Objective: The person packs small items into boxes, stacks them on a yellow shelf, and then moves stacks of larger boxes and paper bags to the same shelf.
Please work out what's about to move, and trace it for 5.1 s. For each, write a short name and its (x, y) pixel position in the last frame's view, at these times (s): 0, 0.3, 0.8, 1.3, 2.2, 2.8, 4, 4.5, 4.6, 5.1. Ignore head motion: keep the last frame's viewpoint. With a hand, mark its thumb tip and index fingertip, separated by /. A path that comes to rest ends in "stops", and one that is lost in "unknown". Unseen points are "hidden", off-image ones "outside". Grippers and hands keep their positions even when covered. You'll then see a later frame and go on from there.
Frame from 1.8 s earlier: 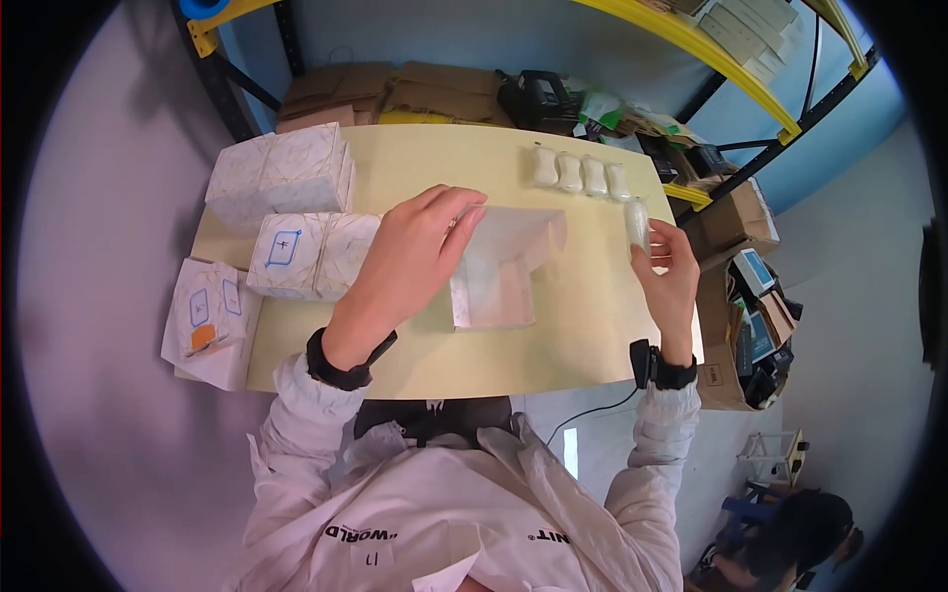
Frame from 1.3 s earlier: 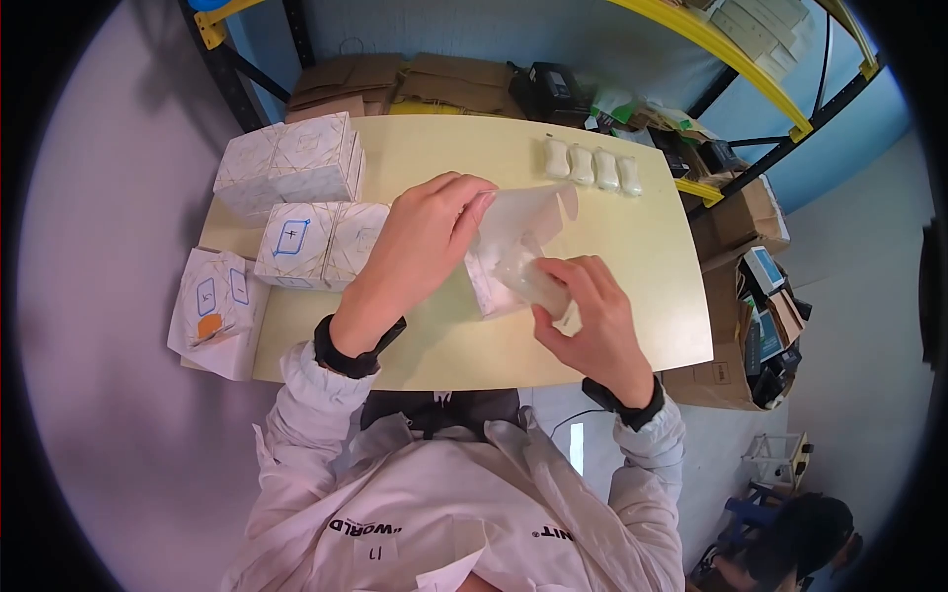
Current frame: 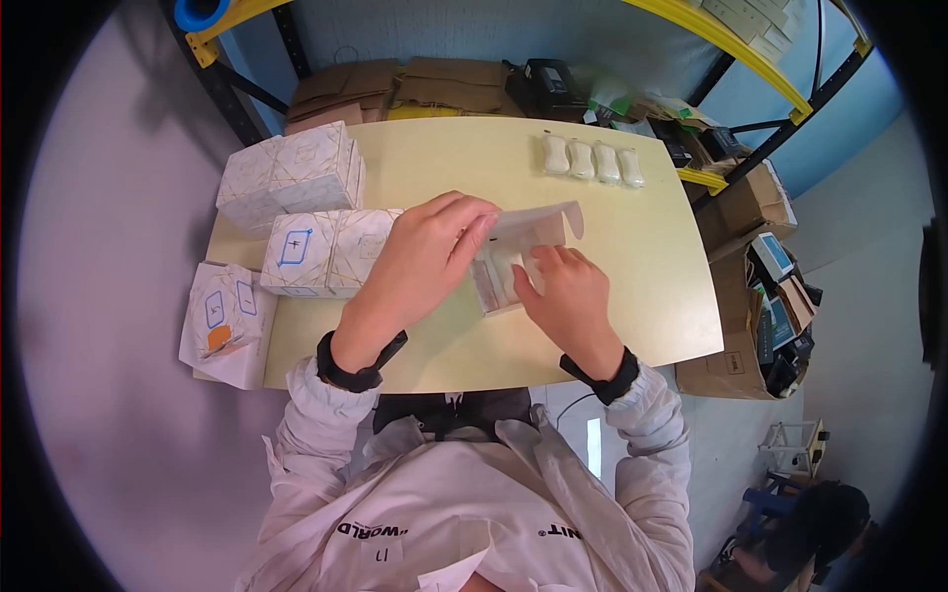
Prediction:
left hand: (487, 223)/(489, 215) (490, 227)/(491, 217) (513, 301)/(490, 252) (509, 333)/(484, 281) (488, 312)/(487, 257) (482, 291)/(460, 240) (487, 267)/(467, 213) (485, 265)/(469, 210) (485, 265)/(469, 209) (484, 266)/(467, 219)
right hand: (521, 273)/(538, 267) (566, 262)/(582, 253) (564, 284)/(557, 234) (562, 316)/(543, 271) (556, 296)/(555, 264) (552, 273)/(554, 248) (560, 238)/(552, 244) stops

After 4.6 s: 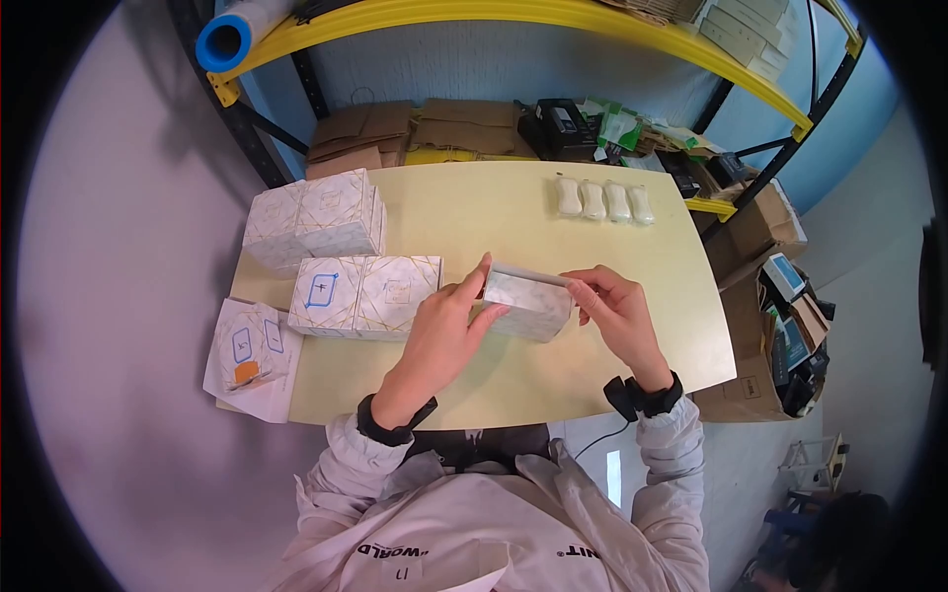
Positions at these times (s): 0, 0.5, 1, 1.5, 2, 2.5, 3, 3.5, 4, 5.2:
white marble-patterned gift box: (527, 302) (528, 303) (527, 299) (528, 299) (527, 302) (523, 306) (525, 310) (513, 309) (378, 292) (326, 285)
left hand: (505, 310)/(488, 257) (503, 311)/(486, 266) (502, 311)/(487, 261) (502, 299)/(487, 253) (492, 299)/(490, 256) (496, 314)/(488, 265) (500, 313)/(502, 276) (495, 340)/(486, 287) (354, 337)/(328, 301) (356, 333)/(347, 311)
right hand: (572, 285)/(564, 284) (574, 280)/(565, 283) (577, 273)/(567, 285) (575, 277)/(566, 283) (574, 279)/(565, 283) (563, 299)/(561, 281) (560, 310)/(558, 292) (544, 343)/(547, 301) (430, 347)/(418, 286) (373, 232)/(378, 179)

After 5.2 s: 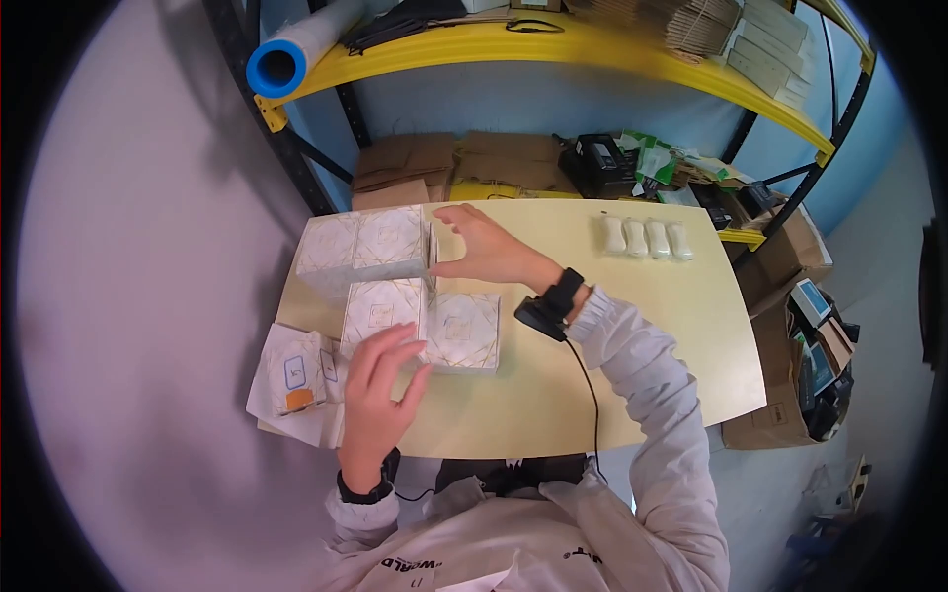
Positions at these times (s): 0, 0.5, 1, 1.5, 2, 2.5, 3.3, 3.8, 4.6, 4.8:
white marble-patterned gift box: (391, 241) (391, 239) (424, 224) (559, 272) (596, 349) (596, 358) (592, 359) (593, 355) (587, 346) (580, 340)
left hand: (423, 368)/(417, 348) (468, 364)/(466, 352) (469, 362)/(466, 347) (522, 355)/(527, 313) (577, 378)/(592, 334) (578, 378)/(591, 337) (564, 384)/(587, 339) (558, 376)/(584, 341) (571, 317)/(575, 303) (556, 291)/(563, 279)
right hand: (435, 270)/(438, 217) (413, 276)/(412, 197) (444, 255)/(461, 183) (584, 293)/(612, 235) (626, 356)/(632, 317) (615, 383)/(621, 342) (615, 387)/(617, 347) (608, 384)/(615, 347) (611, 387)/(619, 371) (610, 387)/(619, 381)

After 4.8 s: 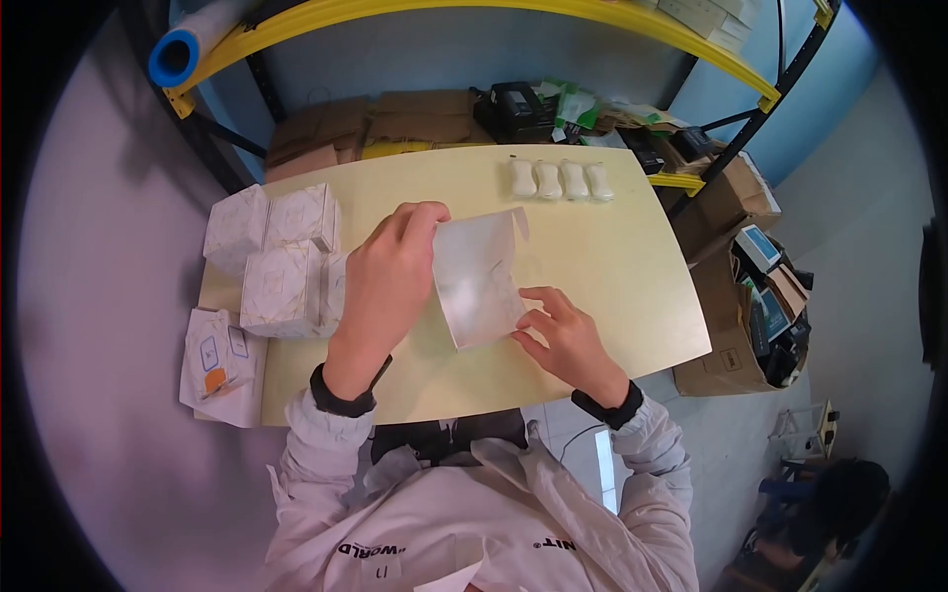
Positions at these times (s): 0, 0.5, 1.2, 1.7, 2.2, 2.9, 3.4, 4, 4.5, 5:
small white wrapped packet: (523, 179) (523, 179) (523, 179) (523, 179) (523, 179) (513, 186) (557, 234) (507, 310) (477, 297) (475, 300)
left hand: (430, 233)/(436, 219) (439, 241)/(444, 221) (430, 245)/(441, 221) (428, 250)/(442, 222) (424, 247)/(441, 220) (428, 261)/(441, 232) (428, 254)/(441, 229) (432, 259)/(441, 234) (430, 274)/(445, 246) (434, 285)/(444, 256)
right hand: (519, 337)/(528, 330) (511, 338)/(518, 333) (541, 250)/(549, 251) (526, 212)/(535, 215) (514, 181)/(538, 175) (509, 204)/(536, 192) (554, 245)/(577, 239) (513, 330)/(533, 314) (473, 314)/(494, 292) (468, 313)/(494, 295)

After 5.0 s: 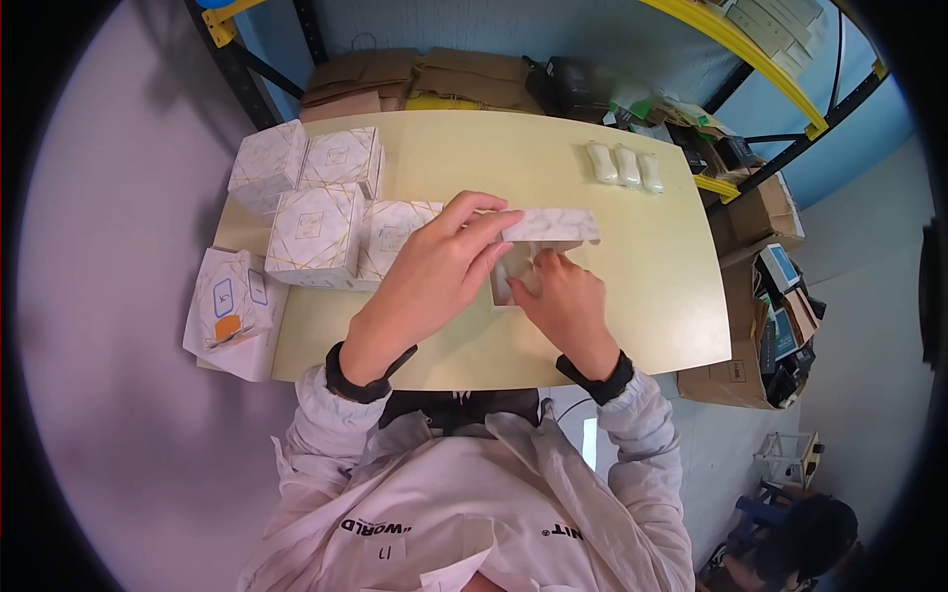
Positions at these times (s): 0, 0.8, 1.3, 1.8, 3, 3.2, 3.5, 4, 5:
white marble-patterned gift box: (533, 259) (542, 270) (535, 277) (530, 278) (538, 279) (538, 275) (536, 274) (536, 270) (538, 265)
left hand: (501, 250)/(517, 221) (508, 296)/(520, 252) (503, 333)/(520, 289) (497, 349)/(511, 297) (509, 293)/(498, 246) (508, 288)/(498, 240) (509, 280)/(488, 222) stops
right hand: (516, 283)/(544, 269) (580, 285)/(591, 243) (578, 310)/(574, 271) (568, 330)/(565, 277) (586, 281)/(581, 257) (588, 280)/(581, 254) (586, 275)/(579, 255) (588, 262)/(579, 257) unknown

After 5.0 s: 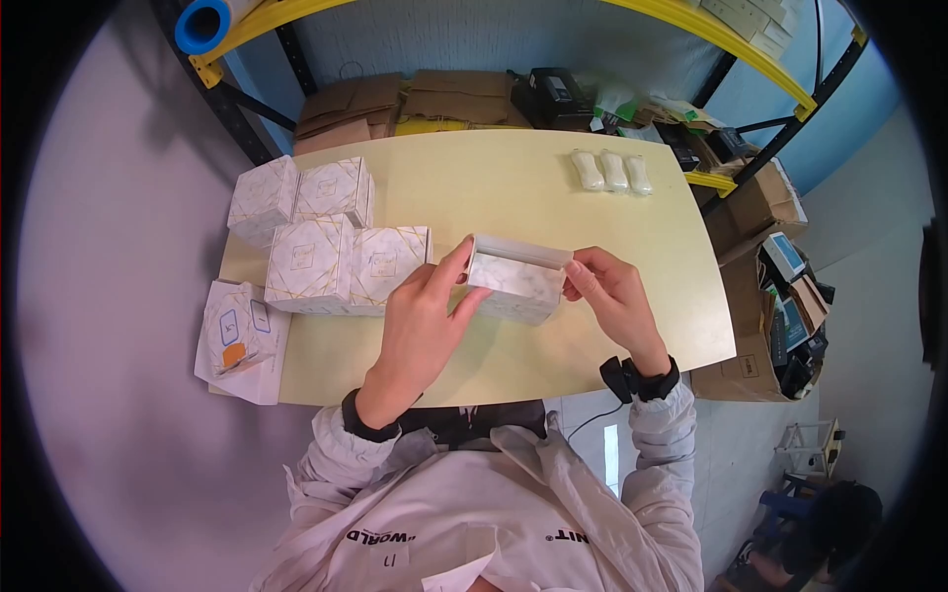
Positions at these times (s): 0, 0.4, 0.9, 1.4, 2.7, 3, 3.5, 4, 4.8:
white marble-patterned gift box: (517, 280) (517, 281) (516, 281) (516, 280) (506, 294) (497, 282) (483, 276) (488, 269) (640, 267)
left hand: (486, 293)/(469, 239) (485, 294)/(470, 238) (486, 294)/(471, 241) (487, 294)/(475, 228) (467, 307)/(461, 283) (452, 322)/(451, 300) (435, 352)/(438, 337) (453, 343)/(458, 322) (436, 330)/(440, 317)

